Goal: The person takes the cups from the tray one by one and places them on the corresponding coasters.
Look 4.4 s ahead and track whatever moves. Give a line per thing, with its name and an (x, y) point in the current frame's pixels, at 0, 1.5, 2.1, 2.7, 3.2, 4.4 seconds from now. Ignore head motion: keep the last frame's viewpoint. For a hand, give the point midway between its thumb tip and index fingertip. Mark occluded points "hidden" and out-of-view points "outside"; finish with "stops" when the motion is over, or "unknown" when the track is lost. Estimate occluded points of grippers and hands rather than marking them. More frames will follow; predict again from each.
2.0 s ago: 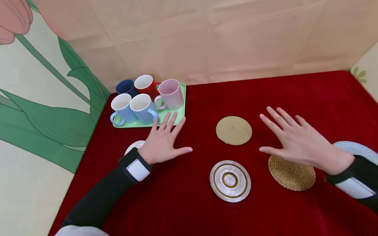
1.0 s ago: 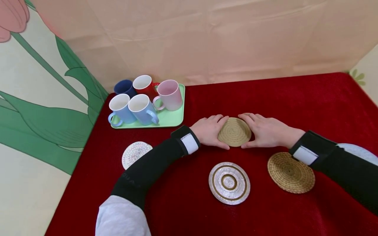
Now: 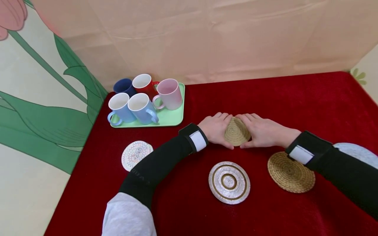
beige woven coaster: (234, 131) (220, 122) (217, 116) (214, 113) (211, 109) (211, 109)
left hand: (242, 131) (229, 122) (227, 115) (226, 112) (223, 109) (210, 145)

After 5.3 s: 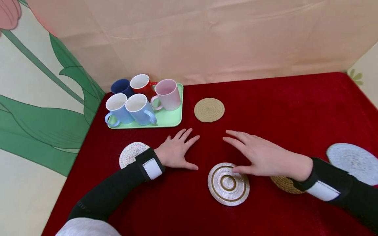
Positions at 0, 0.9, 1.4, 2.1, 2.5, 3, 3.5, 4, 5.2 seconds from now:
glossy brown wooden coaster: (229, 184) (228, 184) (229, 184) (231, 178) (235, 169) (240, 159) (243, 150) (245, 142) (248, 121)
right hand: (238, 154) (230, 190) (230, 190) (234, 182) (237, 173) (242, 163) (245, 153) (248, 144) (252, 123)

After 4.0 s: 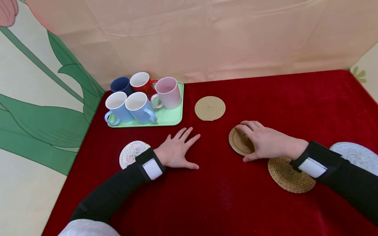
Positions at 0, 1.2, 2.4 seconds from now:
glossy brown wooden coaster: (246, 141) (249, 120) (250, 106)
right hand: (249, 143) (253, 121) (252, 106)

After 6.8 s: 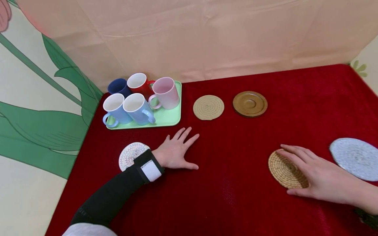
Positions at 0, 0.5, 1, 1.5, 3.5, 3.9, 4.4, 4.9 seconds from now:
golden rattan coaster: (292, 170) (292, 163) (293, 155) (296, 147) (297, 115) (296, 109) (296, 104) (296, 102)
right hand: (291, 171) (292, 165) (293, 157) (297, 148) (299, 114) (298, 107) (298, 101) (298, 99)

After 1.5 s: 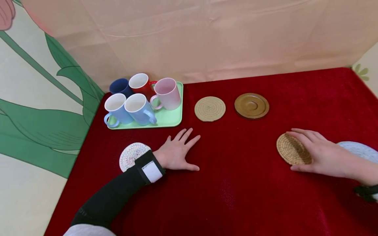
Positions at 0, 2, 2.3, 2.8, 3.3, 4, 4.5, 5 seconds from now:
golden rattan coaster: (298, 149) (299, 117) (298, 111) (298, 106) stops
right hand: (299, 150) (300, 117) (300, 110) (300, 103) (300, 102) (300, 101) (289, 113) (284, 140)

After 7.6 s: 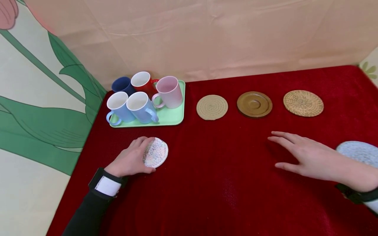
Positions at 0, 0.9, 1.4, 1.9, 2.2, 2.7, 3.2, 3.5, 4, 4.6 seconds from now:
white speckled coaster: (153, 153) (171, 152) (179, 152) (185, 153) (185, 153) (181, 154) (181, 154) (180, 154) (182, 154) (192, 154)
left hand: (165, 154) (182, 154) (190, 155) (196, 156) (194, 154) (184, 154) stops
right hand: (281, 153) (279, 154) (278, 155) (255, 155) (216, 153) (189, 153) (187, 156) (187, 156) (189, 157) (198, 156)

